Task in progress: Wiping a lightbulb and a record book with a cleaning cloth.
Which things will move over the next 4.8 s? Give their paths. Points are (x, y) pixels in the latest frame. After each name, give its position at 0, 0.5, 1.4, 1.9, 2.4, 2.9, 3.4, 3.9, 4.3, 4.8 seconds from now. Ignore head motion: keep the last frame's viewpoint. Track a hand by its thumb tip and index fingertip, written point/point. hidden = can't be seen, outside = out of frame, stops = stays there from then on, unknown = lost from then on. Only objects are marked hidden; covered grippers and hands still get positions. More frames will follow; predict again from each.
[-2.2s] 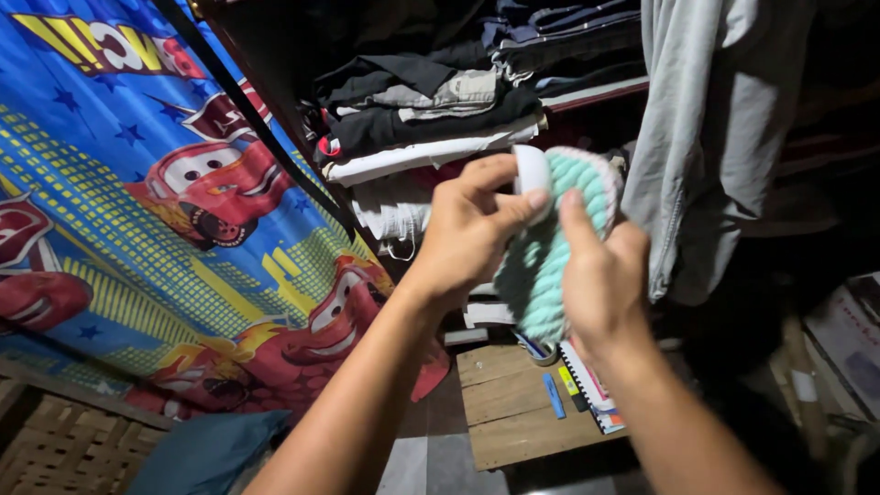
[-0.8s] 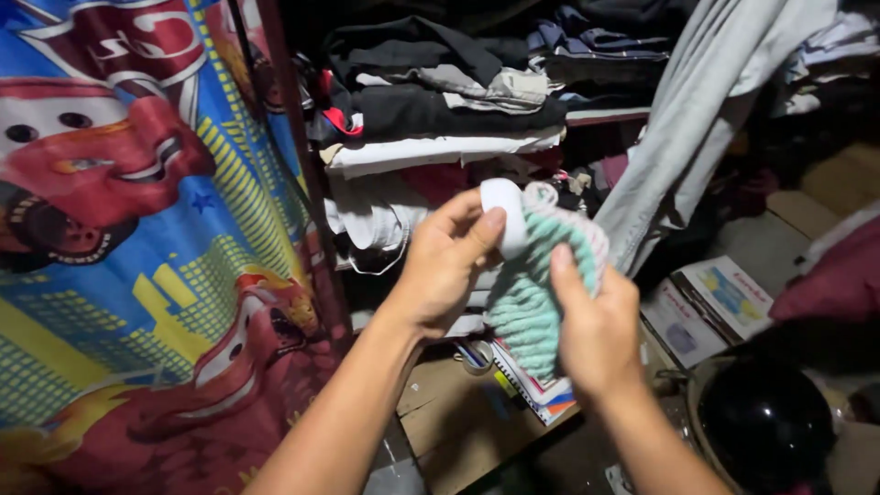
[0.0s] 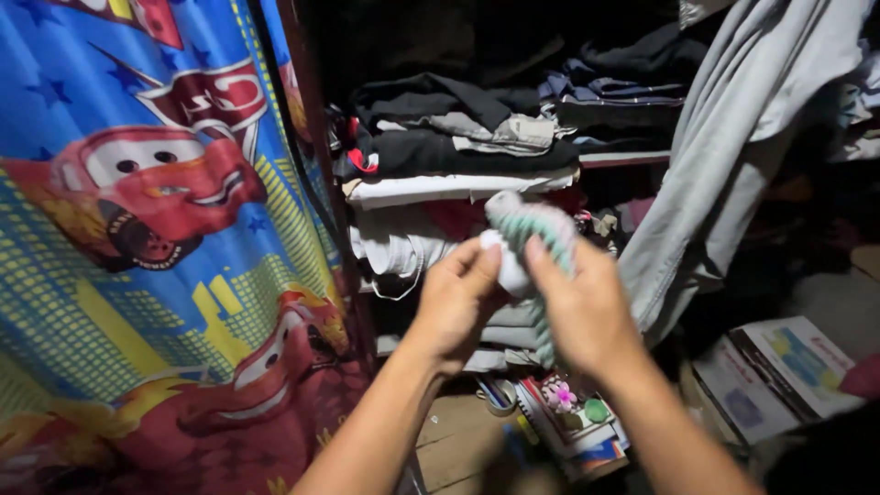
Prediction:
mint green cleaning cloth: (536, 254) (571, 242) (572, 324) (598, 413) outside (629, 479) (665, 453) (646, 443) (639, 438) (642, 456)
white lightbulb: (503, 261) (525, 259) (483, 275) (539, 329) (525, 386) (527, 412) (508, 424) (496, 430) (502, 433) (506, 441)
left hand: (493, 248)/(511, 244) (489, 227)/(527, 230) (443, 238)/(483, 253) (528, 302)/(528, 302) (523, 378)/(513, 361) (523, 405)/(511, 407) (506, 421)/(494, 428) (492, 428)/(483, 441) (499, 433)/(493, 446) (503, 440)/(490, 449)
right hand: (532, 244)/(514, 240) (572, 211)/(545, 213) (583, 284)/(560, 287) (605, 360)/(593, 337) (595, 432)/(582, 438) (614, 422)/(602, 422) (663, 400)/(657, 402) (641, 397)/(646, 404) (636, 397)/(639, 399) (632, 415)/(650, 417)

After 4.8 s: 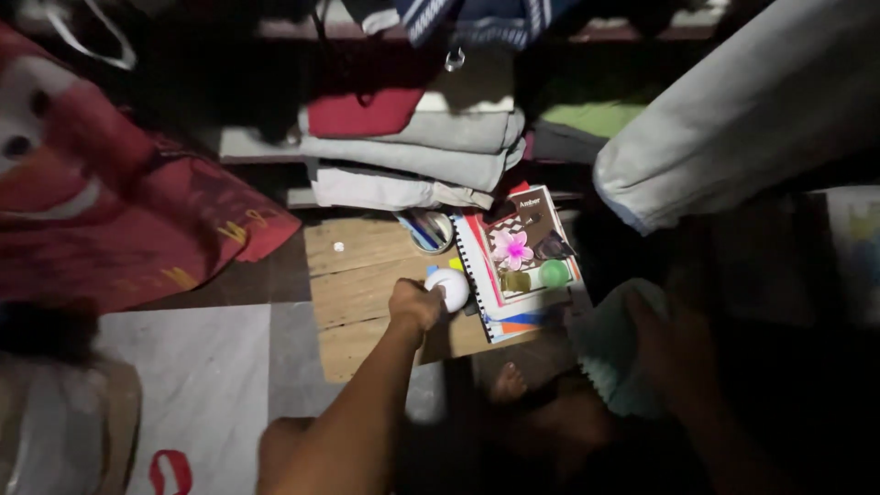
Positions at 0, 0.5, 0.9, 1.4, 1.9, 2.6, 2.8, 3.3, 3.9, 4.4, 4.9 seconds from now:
mint green cleaning cloth: (616, 346) (597, 331) (605, 331) (632, 329) outside hidden hidden hidden hidden hidden hidden
left hand: (442, 289)/(426, 293) (456, 280)/(428, 270) (447, 274)/(414, 267) (481, 280)/(471, 288) (866, 225)/(846, 53) unknown
right hand: (627, 299)/(652, 301) (607, 286)/(617, 280) (618, 278)/(640, 275) (646, 272)/(636, 252) unknown

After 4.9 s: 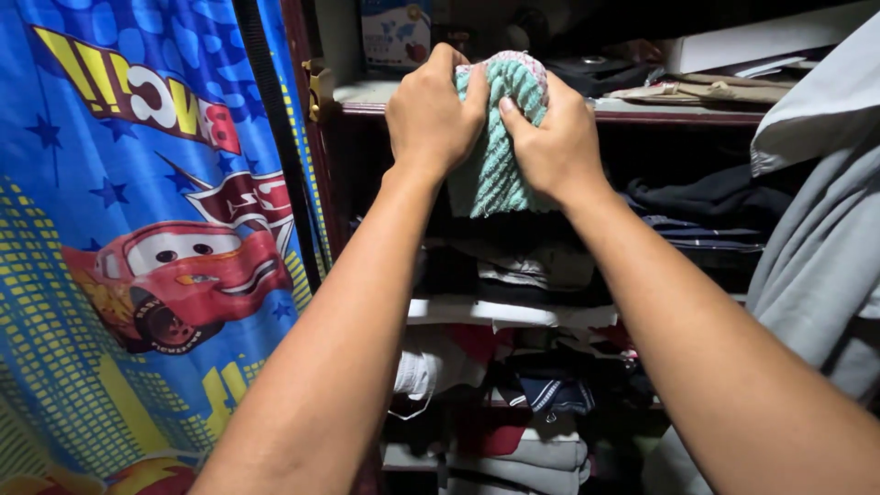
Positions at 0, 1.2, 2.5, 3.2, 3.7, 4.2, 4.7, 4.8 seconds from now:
mint green cleaning cloth: (500, 140) (506, 143) (767, 136) (720, 144) (715, 140) (717, 144) (741, 148) (737, 149)
left hand: (482, 64)/(461, 69) (484, 61)/(464, 64) outside (704, 16)/outside outside outside outside outside
right hand: (501, 101)/(506, 73) (509, 107)/(502, 77) (792, 83)/(776, 73) (747, 90)/(744, 79) (739, 86)/(733, 83) (735, 98)/(725, 89) (783, 92)/(770, 83) (794, 90)/(780, 91)

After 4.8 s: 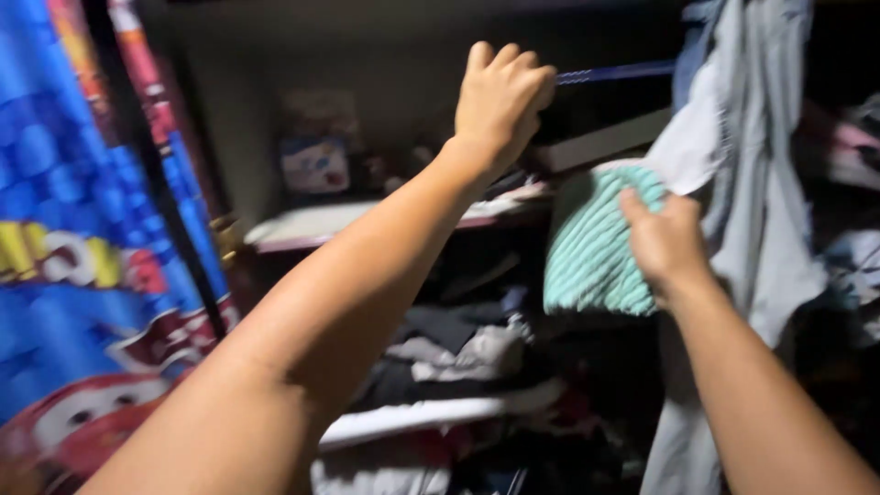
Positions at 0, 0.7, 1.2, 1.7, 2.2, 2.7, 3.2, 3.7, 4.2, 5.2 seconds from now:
mint green cleaning cloth: (600, 243) (733, 398) outside outside outside outside outside outside outside outside
blue Valiant record book: (612, 73) (692, 284) outside outside outside outside outside outside outside outside
left hand: (536, 98)/(540, 102) (654, 371)/(681, 356) outside/(715, 442) outside outside outside outside outside outside outside
right hand: (625, 192)/(617, 192) (744, 262)/(694, 255) outside/(815, 485) outside outside/(676, 469) outside outside outside outside outside

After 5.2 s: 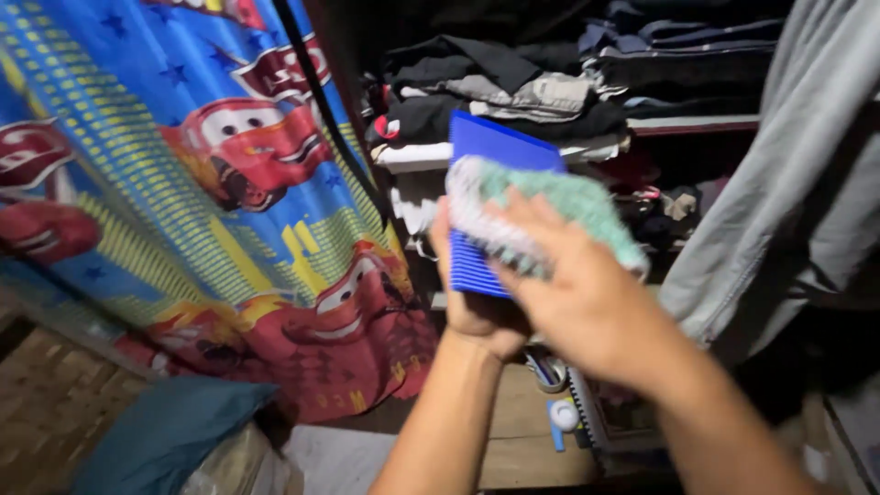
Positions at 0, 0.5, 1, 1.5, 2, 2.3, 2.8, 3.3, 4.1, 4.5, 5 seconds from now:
mint green cleaning cloth: (543, 217) (470, 137) (470, 147) (480, 204) (422, 259) (524, 164) (514, 218) (452, 243) (525, 284) (504, 300) (481, 155)
blue Valiant record book: (500, 199) (467, 221) (457, 219) (449, 200) (431, 170) (490, 242) (497, 239) (472, 174) (473, 206) (426, 226) (462, 259)
left hand: (439, 206)/(517, 186) (405, 186)/(479, 168) (388, 193)/(452, 176) (388, 195)/(447, 180) (377, 171)/(431, 166) (439, 195)/(513, 204) (466, 192)/(531, 213) (449, 189)/(496, 207) (442, 219)/(416, 156) (348, 206)/(410, 177) (393, 207)/(461, 173)
right hand: (496, 264)/(487, 210) (453, 167)/(452, 166) (429, 182)/(432, 143) (442, 244)/(454, 185) (380, 315)/(389, 240) (510, 174)/(508, 166) (511, 240)/(496, 240) (430, 278)/(433, 241) (528, 207)/(502, 205) (491, 240)/(486, 228) (473, 189)/(487, 137)

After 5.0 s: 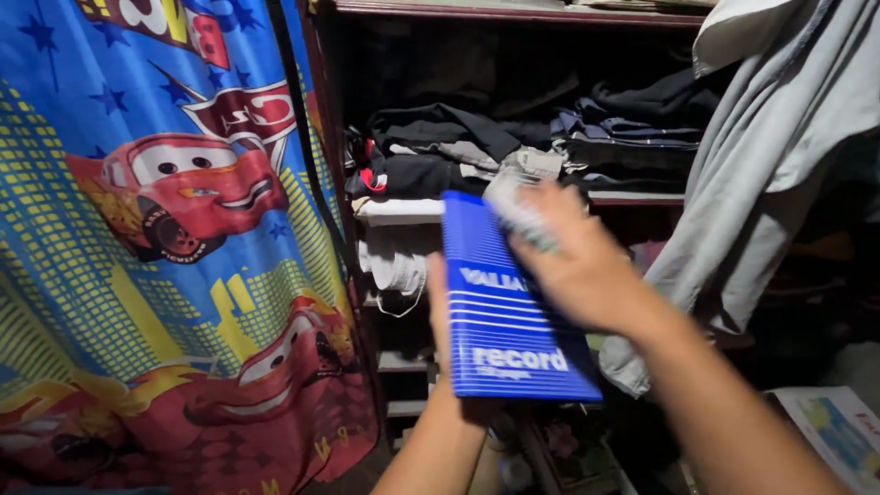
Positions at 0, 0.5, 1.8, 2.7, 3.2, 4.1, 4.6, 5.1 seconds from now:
mint green cleaning cloth: (525, 203) (511, 233) (567, 96) (535, 110) (490, 73) (481, 139) (497, 171) (588, 128)
blue Valiant record book: (506, 302) (479, 201) (545, 167) (506, 143) (479, 151) (479, 154) (481, 174) (573, 207)
left hand: (431, 253)/(498, 220) (435, 174)/(487, 181) (507, 83)/(568, 82) (467, 73)/(528, 76) (422, 75)/(489, 51) (441, 105)/(487, 106) (455, 139)/(507, 139) (529, 136)/(587, 126)
right hand: (521, 235)/(526, 188) (471, 266)/(469, 204) (554, 105)/(543, 93) (517, 142)/(511, 97) (477, 95)/(466, 53) (463, 165)/(469, 118) (469, 196)/(494, 157) (554, 145)/(564, 101)

